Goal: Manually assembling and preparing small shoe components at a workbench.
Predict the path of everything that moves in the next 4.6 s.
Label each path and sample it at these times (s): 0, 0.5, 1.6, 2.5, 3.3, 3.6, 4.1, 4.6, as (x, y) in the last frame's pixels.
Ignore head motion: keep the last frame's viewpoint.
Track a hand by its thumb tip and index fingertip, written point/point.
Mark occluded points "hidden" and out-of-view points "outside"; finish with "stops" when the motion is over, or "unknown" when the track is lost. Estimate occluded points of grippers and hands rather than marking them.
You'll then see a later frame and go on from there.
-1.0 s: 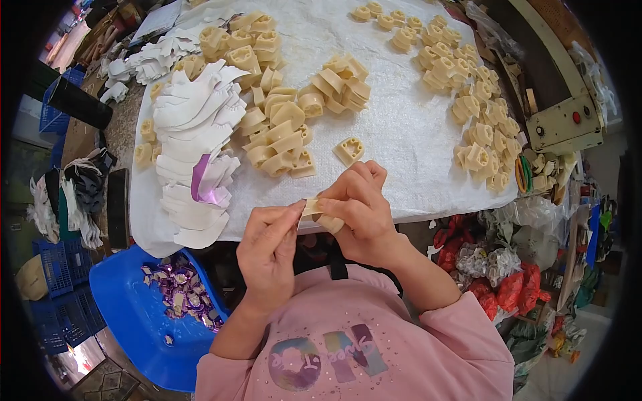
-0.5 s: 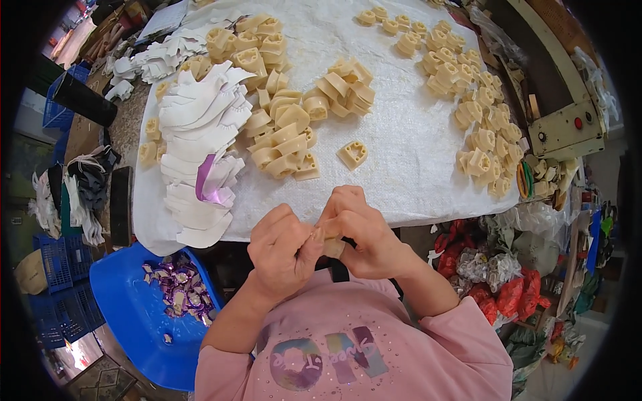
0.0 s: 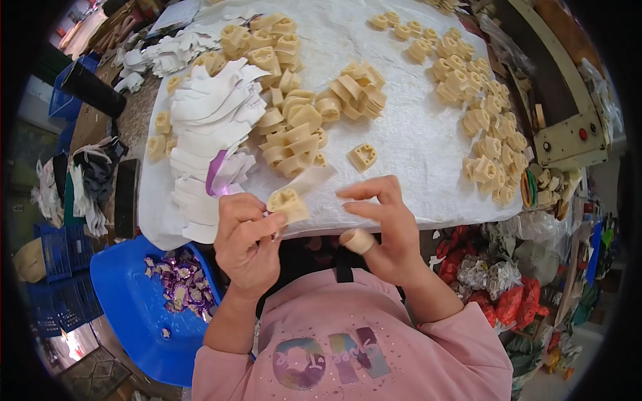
beige plastic shoe heel: (288, 206) (335, 233) (333, 224) (341, 220) (333, 231) (342, 244) (328, 225) (323, 216)
metallic purple strip with white backing: (310, 179) (348, 218) (339, 208) (357, 218) (325, 213) (327, 221) (313, 212) (310, 206)
left hand: (283, 219)/(282, 217) (324, 244)/(327, 243) (331, 230)/(326, 229) (334, 223)/(328, 218) (320, 227)/(319, 184) (323, 236)/(325, 184) (312, 216)/(303, 182) (302, 231)/(297, 168)
right hand: (338, 234)/(346, 207) (373, 224)/(354, 211) (339, 205)/(330, 179) (350, 231)/(351, 211) (332, 227)/(330, 199) (330, 224)/(322, 221) (333, 227)/(311, 201) (328, 208)/(331, 186)

